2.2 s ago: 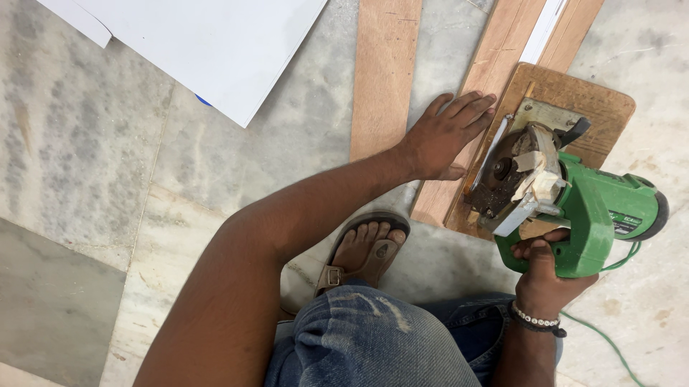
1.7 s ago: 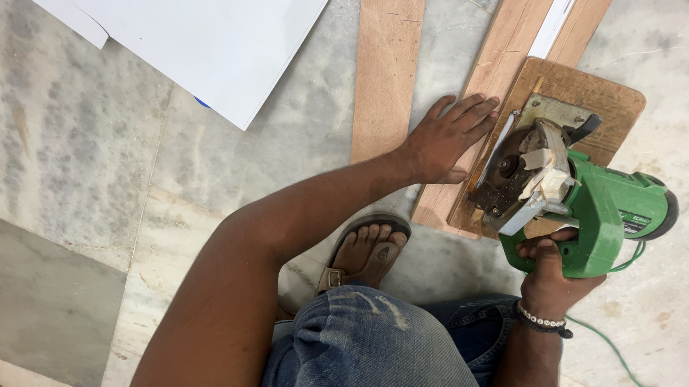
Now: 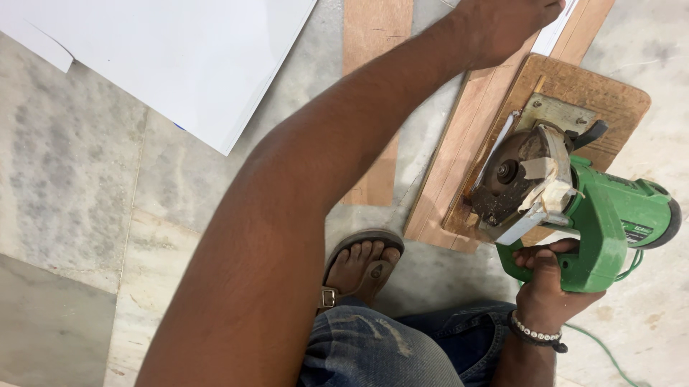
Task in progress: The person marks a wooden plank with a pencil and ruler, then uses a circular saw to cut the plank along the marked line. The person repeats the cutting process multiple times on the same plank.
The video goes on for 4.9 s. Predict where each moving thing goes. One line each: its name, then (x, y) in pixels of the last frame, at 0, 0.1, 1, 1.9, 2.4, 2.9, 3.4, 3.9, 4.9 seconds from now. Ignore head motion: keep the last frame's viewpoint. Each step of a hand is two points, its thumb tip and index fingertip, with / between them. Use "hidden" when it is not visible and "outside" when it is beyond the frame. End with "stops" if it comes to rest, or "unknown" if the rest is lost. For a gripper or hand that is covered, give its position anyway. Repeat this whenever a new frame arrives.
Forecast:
green circular saw with wooden base: (568, 185) (567, 185) (578, 172) (599, 150) (603, 145) (596, 141) (604, 141) (614, 134) (633, 114)
right hand: (544, 248)/(548, 250) (544, 248)/(548, 249) (557, 235)/(560, 233) (574, 216)/(588, 209) (582, 209)/(592, 203) (574, 206)/(578, 204) (577, 212)/(585, 207) (589, 202)/(598, 197) (608, 185)/(613, 183)

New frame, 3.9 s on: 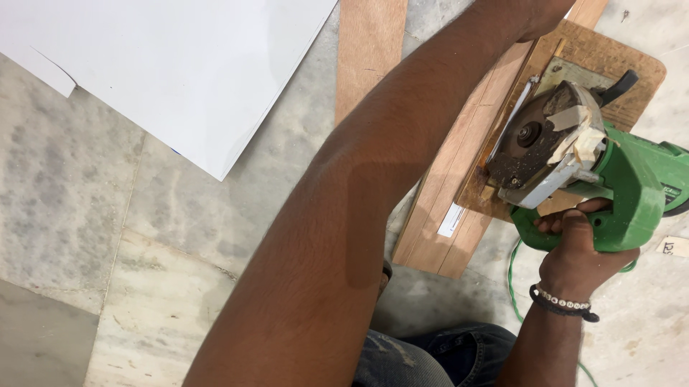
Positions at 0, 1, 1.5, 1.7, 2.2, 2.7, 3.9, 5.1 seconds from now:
green circular saw with wooden base: (591, 148) (606, 130) (607, 130) (603, 134) (604, 170) (611, 166) (623, 152) (625, 130)
left hand: outside/(542, 12) outside/(556, 7) outside/(553, 2) outside outside outside outside outside
right hand: (574, 213)/(582, 208) (590, 196)/(594, 194) (589, 197)/(593, 195) (585, 202)/(589, 200) (579, 237)/(582, 235) (585, 234)/(590, 236) (601, 221)/(613, 211) (602, 207)/(608, 200)

